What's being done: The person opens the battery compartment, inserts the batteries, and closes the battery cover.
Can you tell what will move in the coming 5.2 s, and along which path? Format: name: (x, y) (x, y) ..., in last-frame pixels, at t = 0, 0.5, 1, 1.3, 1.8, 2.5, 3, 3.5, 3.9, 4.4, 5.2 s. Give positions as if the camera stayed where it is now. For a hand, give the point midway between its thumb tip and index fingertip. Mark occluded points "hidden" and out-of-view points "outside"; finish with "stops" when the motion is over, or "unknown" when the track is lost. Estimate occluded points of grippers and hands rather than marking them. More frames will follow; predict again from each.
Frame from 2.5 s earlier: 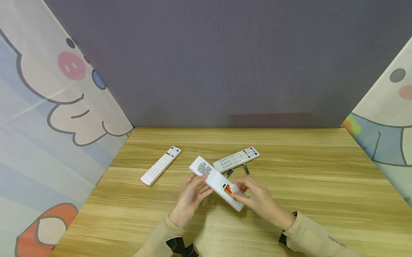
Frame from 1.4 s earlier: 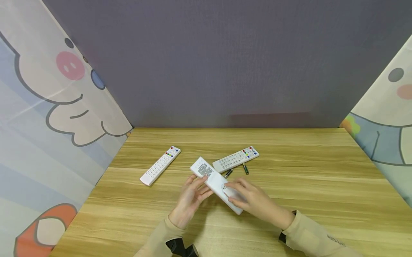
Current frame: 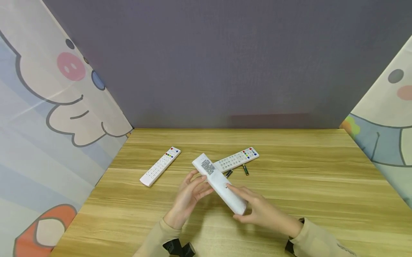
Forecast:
white remote control: (220, 184) (220, 185) (221, 188) (220, 188) (196, 180) (177, 172) (174, 174) (174, 173) stops
left hand: (203, 177) (205, 176) (207, 175) (207, 175) (190, 165) (182, 163) (179, 166) (180, 165) (181, 166) (181, 166) (196, 159)
right hand: (231, 206) (233, 207) (233, 209) (232, 209) (248, 212) (270, 198) (277, 195) stops

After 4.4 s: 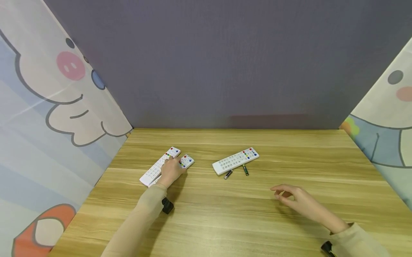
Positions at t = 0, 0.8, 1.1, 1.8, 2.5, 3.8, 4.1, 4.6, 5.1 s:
left hand: (181, 166) (196, 159) (209, 159) (231, 161) (241, 162) (241, 157) (241, 157) (240, 159) (235, 160)
right hand: (276, 196) (276, 196) (275, 196) (275, 196) (275, 195) (273, 196) (272, 196) (268, 197) (260, 195)

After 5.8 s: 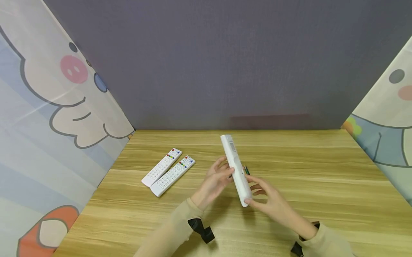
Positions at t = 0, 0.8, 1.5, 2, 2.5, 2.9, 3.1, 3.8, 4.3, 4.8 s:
white remote control: (236, 170) (235, 177) (233, 179) (233, 180) (235, 182) (234, 184) (235, 185) (230, 185) stops
white battery cover: hidden (246, 194) (248, 194) (247, 195) (248, 197) (247, 200) (247, 201) (250, 195) (251, 190) (253, 187)
left hand: (232, 166) (224, 167) (219, 169) (218, 171) (221, 172) (222, 175) (224, 176) (217, 174) (212, 172) (211, 173)
right hand: (247, 192) (244, 197) (245, 202) (245, 203) (245, 204) (244, 208) (244, 209) (247, 199) (252, 195) (254, 191)

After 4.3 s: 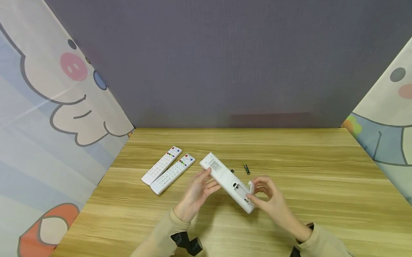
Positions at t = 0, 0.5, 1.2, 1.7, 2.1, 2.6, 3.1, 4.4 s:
white remote control: (228, 183) (227, 183) (219, 185) (214, 186) stops
white battery cover: (251, 188) (253, 185) (262, 183) (269, 185) (275, 184) (278, 184) (279, 184) (282, 187)
left hand: (212, 171) (211, 172) (203, 173) (197, 175) stops
right hand: (252, 194) (254, 189) (263, 183) (269, 188) (274, 187) (277, 189) (278, 189) (258, 172)

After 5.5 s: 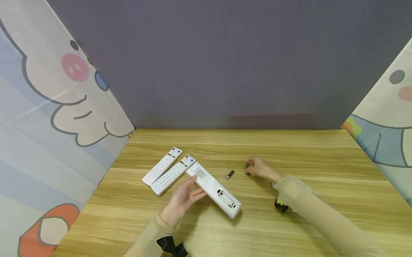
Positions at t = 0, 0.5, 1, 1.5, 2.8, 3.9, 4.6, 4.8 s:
white remote control: (214, 190) (215, 189) (214, 189) (214, 187) (217, 184) stops
dark green battery: (247, 170) (247, 170) (246, 169) (245, 171) (235, 179) (232, 188) stops
right hand: (246, 170) (246, 170) (246, 171) (245, 172) (234, 176) (227, 188) (228, 194) (227, 200)

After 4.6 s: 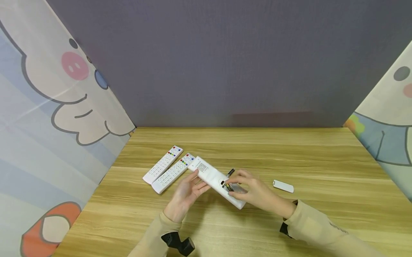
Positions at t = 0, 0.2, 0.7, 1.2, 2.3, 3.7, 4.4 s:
white remote control: (218, 182) (218, 182) (218, 182) (218, 183) (217, 185) (209, 187) (207, 187)
dark green battery: (230, 188) (231, 191) (232, 192) (231, 194) (231, 195) (219, 197) (217, 196)
left hand: (199, 172) (199, 171) (199, 172) (200, 173) (199, 175) (190, 176) (187, 176)
right hand: (228, 194) (227, 199) (229, 203) (230, 205) (229, 206) (231, 185) (232, 176)

